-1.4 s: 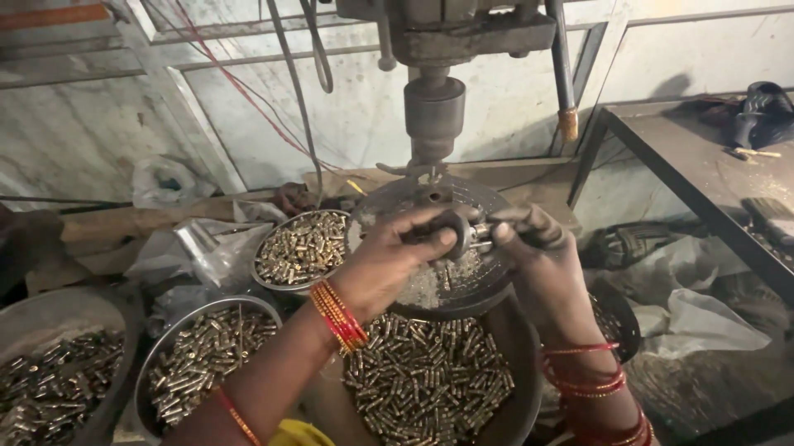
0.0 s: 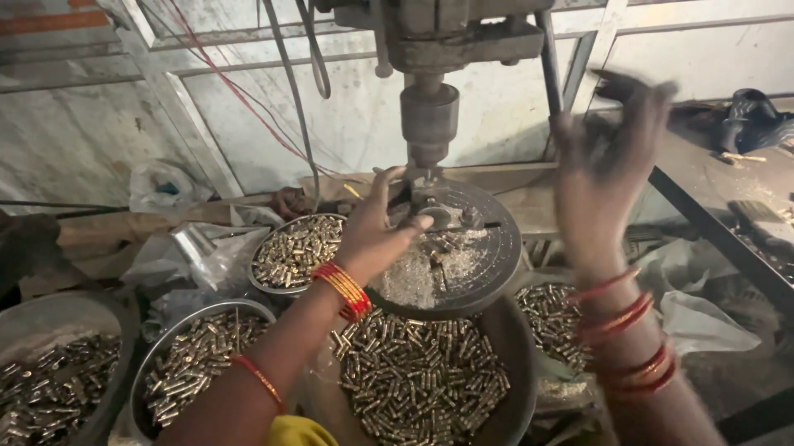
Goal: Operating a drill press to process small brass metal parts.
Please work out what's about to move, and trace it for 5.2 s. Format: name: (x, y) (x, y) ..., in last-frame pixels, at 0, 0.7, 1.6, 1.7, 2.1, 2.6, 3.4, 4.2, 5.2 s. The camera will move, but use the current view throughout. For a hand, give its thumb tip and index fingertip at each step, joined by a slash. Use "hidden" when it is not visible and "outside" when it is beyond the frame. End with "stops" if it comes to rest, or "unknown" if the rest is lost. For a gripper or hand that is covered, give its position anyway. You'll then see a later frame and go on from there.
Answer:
round metal jig: (434, 219) (447, 225) (422, 245) (414, 238) (433, 233) (413, 226) (440, 232) (426, 228) (418, 235)
drill press feed lever with orange tip: (551, 68) (550, 37) (551, 88) stops
left hand: (433, 226)/(404, 170) (439, 229)/(403, 182) (428, 254)/(438, 229) (422, 245)/(432, 225) (433, 234)/(444, 219) (416, 231)/(414, 214) (444, 234)/(405, 176) (432, 230)/(433, 211) (423, 242)/(437, 219)
right hand: (572, 110)/(597, 82) (521, 55)/(542, 31) (565, 271)/(558, 266) (578, 246)/(572, 242) (477, 242)/(472, 228) (477, 242)/(472, 215) (554, 82)/(567, 47) (542, 288)/(540, 278) (540, 239)/(543, 222)

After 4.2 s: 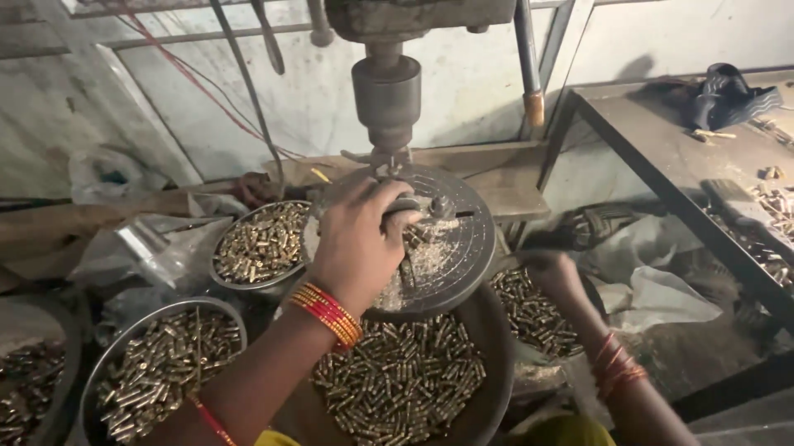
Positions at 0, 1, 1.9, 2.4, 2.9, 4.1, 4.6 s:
round metal jig: (402, 211) (393, 219) (408, 211) (403, 213) (409, 209) (398, 227) (383, 211)
drill press feed lever with orange tip: (527, 59) (527, 59) (527, 59) (522, 16) (530, 29) (522, 47) (522, 47)
left hand: (409, 212)/(409, 191) (399, 226)/(414, 200) (389, 228)/(400, 201) (412, 206)/(366, 150) (412, 203)/(362, 165) (401, 235)/(415, 204) (385, 220)/(389, 194)
right hand: (526, 267)/(523, 257) (527, 218)/(530, 200) (446, 220)/(436, 206) (491, 55)/outside (508, 53)/(510, 24) (478, 227)/(476, 216) (453, 216)/(445, 202)

